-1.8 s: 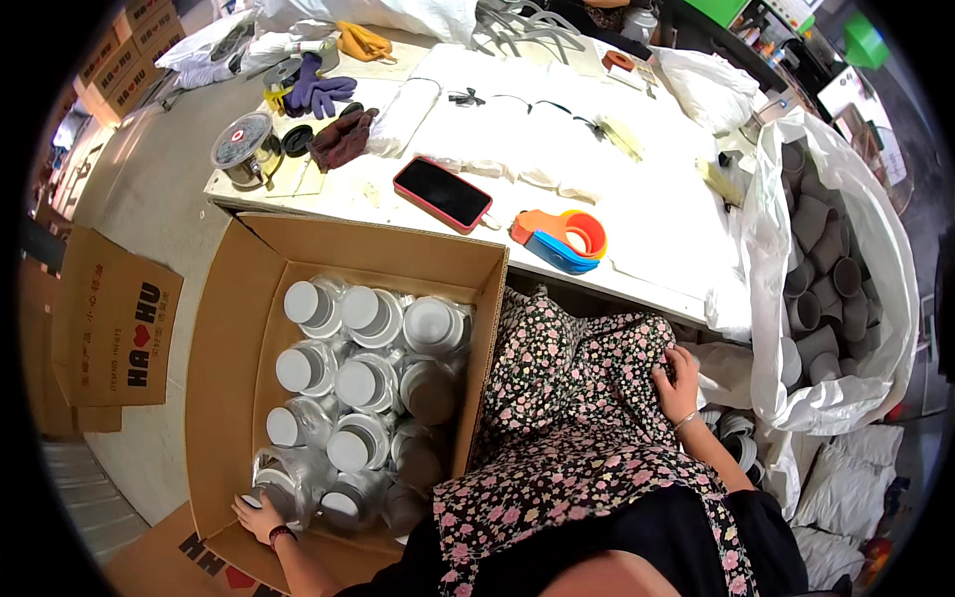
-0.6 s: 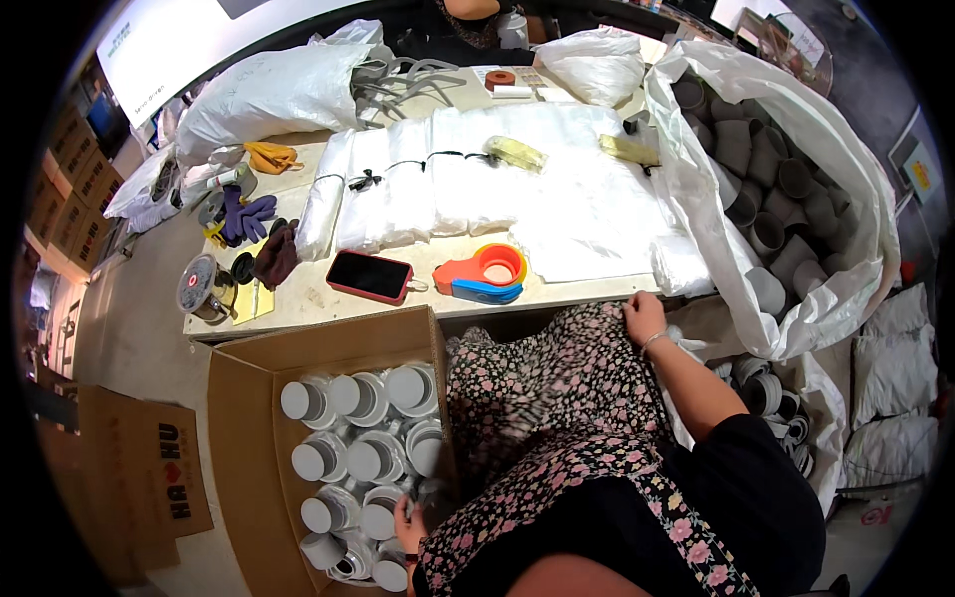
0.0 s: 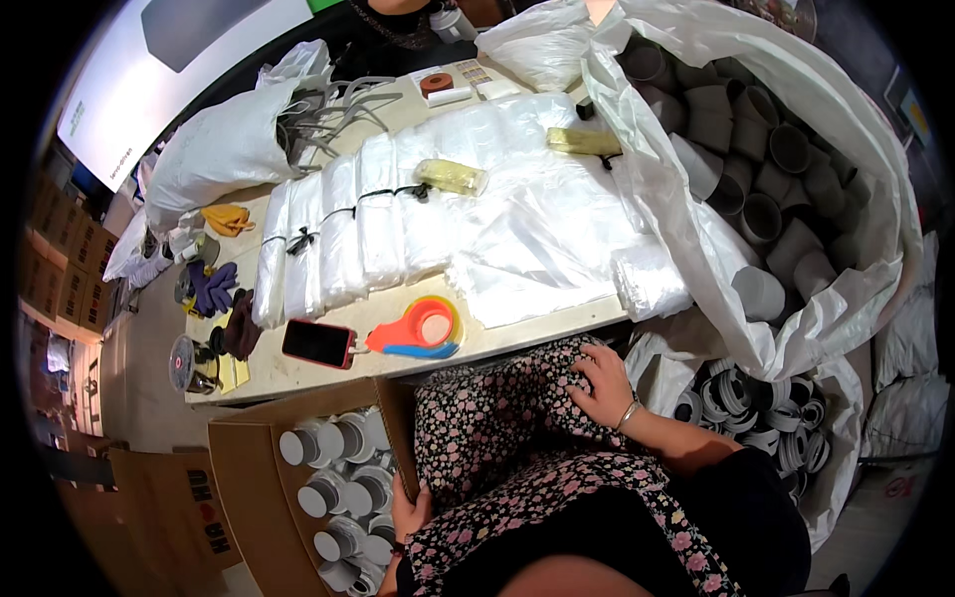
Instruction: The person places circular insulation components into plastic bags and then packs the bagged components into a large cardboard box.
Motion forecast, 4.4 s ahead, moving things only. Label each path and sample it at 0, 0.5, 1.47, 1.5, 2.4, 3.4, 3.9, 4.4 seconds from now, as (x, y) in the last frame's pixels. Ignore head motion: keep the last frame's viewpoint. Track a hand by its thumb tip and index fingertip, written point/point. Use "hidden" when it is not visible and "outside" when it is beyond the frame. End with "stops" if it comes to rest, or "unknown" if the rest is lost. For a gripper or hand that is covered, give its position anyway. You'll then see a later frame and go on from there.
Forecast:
left hand: (421, 488)/(399, 466) (425, 496)/(403, 476) (416, 499)/(395, 480) (414, 500)/(393, 480) (407, 494)/(385, 483) (406, 488)/(382, 476) stops
right hand: (573, 389)/(578, 368) (596, 380)/(601, 364) (582, 380)/(585, 363) stops

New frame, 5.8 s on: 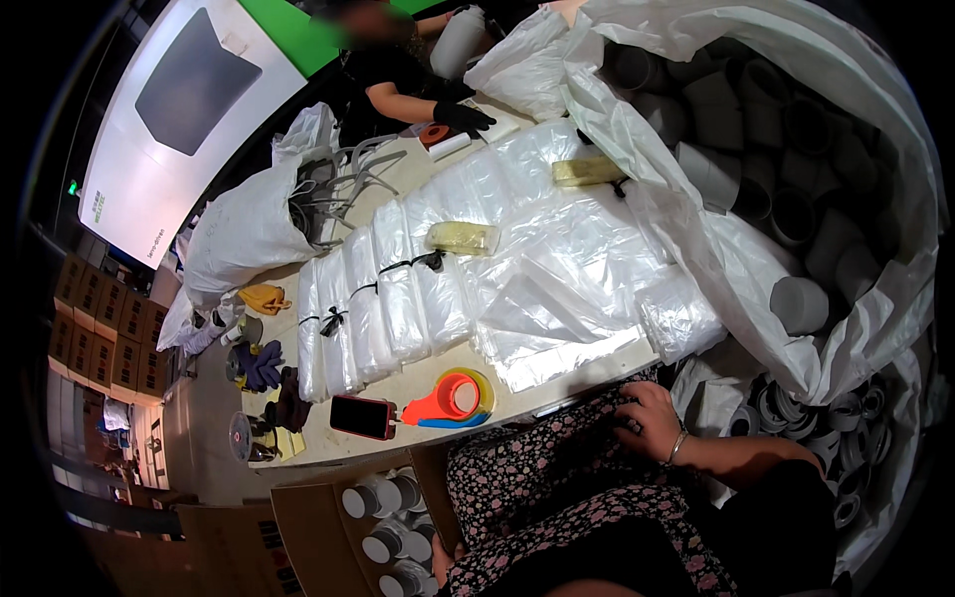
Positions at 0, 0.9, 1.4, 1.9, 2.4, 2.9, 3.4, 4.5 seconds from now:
left hand: (458, 539)/(440, 528) (460, 541)/(440, 530) (465, 542)/(444, 531) (465, 539)/(439, 526) (431, 341)/(402, 273) (424, 339)/(400, 268) (431, 361)/(418, 306) (449, 488)/(437, 470)
right hand: (623, 432)/(622, 414) (622, 434)/(621, 414) (622, 426)/(620, 406) (622, 418)/(619, 391) (604, 287)/(578, 211) (587, 269)/(557, 205) (580, 294)/(553, 234) (594, 435)/(592, 410)

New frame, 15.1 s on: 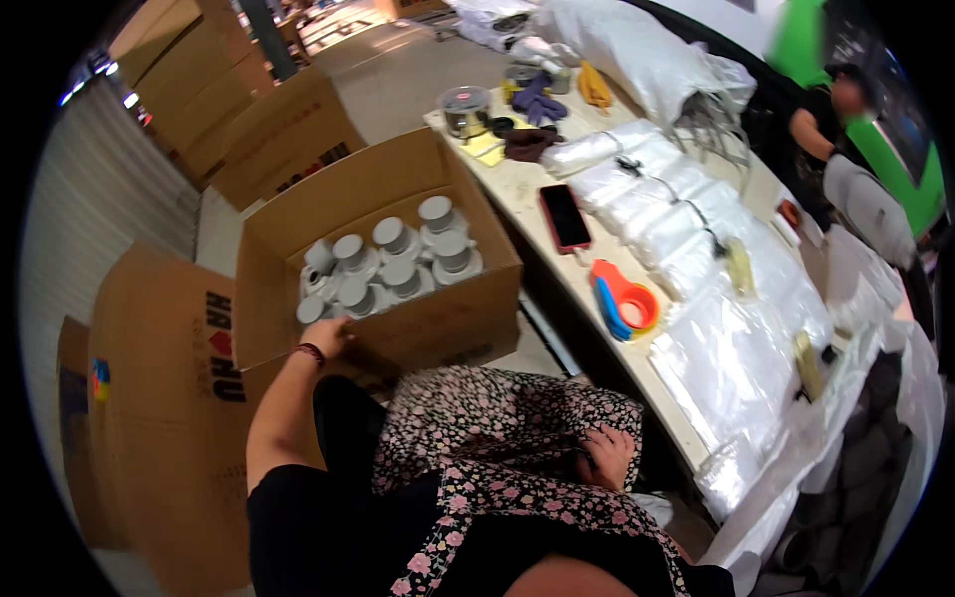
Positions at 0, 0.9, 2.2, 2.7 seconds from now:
large cardboard box: (380, 269) (386, 295) (407, 245) (426, 298)
bagged gray round component: (318, 269) (348, 279) hidden hidden
orange and blue tape dispenser: (624, 303) (624, 303) (624, 303) (664, 307)
left hand: (357, 335)/(357, 321) (362, 280)/(363, 270) (356, 194)/(351, 198) (383, 327)/(384, 314)
right hand: (582, 457)/(585, 443) (529, 290)/(541, 258) (482, 294)/(487, 277) (648, 331)/(669, 322)

